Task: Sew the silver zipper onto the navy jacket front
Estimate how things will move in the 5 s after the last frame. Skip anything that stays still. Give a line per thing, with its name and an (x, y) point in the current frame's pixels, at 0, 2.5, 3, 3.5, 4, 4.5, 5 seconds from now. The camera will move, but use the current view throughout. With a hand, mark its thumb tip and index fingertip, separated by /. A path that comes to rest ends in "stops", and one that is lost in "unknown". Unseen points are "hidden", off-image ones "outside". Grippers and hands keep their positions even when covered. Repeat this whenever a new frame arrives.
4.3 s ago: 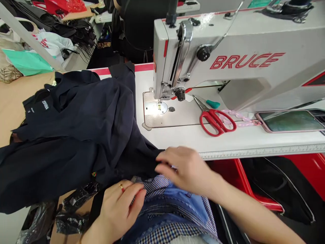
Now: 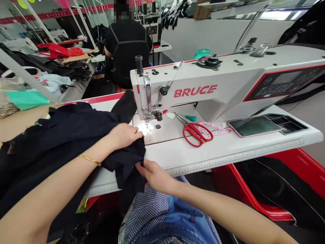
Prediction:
navy jacket: (66, 146) (94, 126) (95, 133) (96, 140) (90, 142) (100, 131) (107, 129)
right hand: (139, 167)/(135, 172) (155, 133)/(148, 132) unknown

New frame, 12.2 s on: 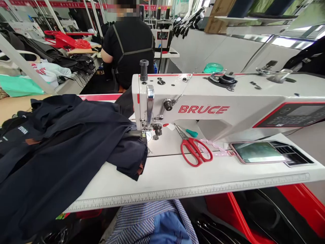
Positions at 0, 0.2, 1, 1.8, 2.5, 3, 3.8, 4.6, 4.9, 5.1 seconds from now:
navy jacket: (63, 149) (63, 149) (73, 140) (71, 140) (76, 143) (75, 144) (74, 144) (75, 141) (74, 142) (68, 134)

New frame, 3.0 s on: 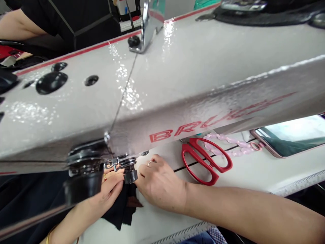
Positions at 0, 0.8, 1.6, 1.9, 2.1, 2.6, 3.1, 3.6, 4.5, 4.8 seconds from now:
navy jacket: (30, 203) (29, 203) (27, 201) (27, 201) (11, 196) (34, 184) (37, 176) (38, 175) (21, 197) (21, 193)
left hand: (120, 180)/(126, 175) (119, 180)/(126, 177) (123, 180)/(131, 177) (119, 185)/(131, 179) (123, 186)/(129, 182) (124, 183)/(126, 176) (121, 172)/(122, 167) (120, 167)/(118, 167) (105, 185)/(110, 175) (104, 174)/(107, 169)
right hand: (143, 180)/(144, 185) (143, 179)/(144, 183) (143, 180)/(143, 183) (139, 179)/(135, 179) (138, 176)/(132, 174) (137, 179)/(132, 177) (134, 171)/(134, 169) (135, 169)/(133, 168) (133, 172)/(134, 170) (128, 205)/(131, 203)

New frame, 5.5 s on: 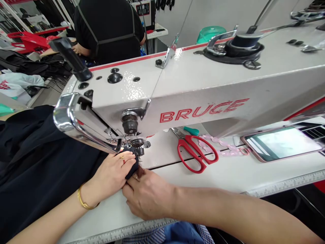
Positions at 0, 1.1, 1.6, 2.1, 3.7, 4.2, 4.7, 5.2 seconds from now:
navy jacket: (41, 166) (46, 152) (43, 154) (44, 154) outside outside outside outside
left hand: (122, 166)/(135, 162) (120, 150)/(124, 153) (123, 163)/(133, 157) (117, 164)/(133, 151) (60, 176)/(74, 161) (23, 218)/(43, 191) (45, 212)/(51, 190) (7, 220)/(43, 193)
right hand: (127, 201)/(127, 189) (138, 167)/(133, 165) (138, 170)/(138, 172) (139, 154)/(140, 157) (132, 157)/(138, 160) (76, 226)/(60, 201) (59, 196)/(4, 182) (48, 175)/(57, 180)

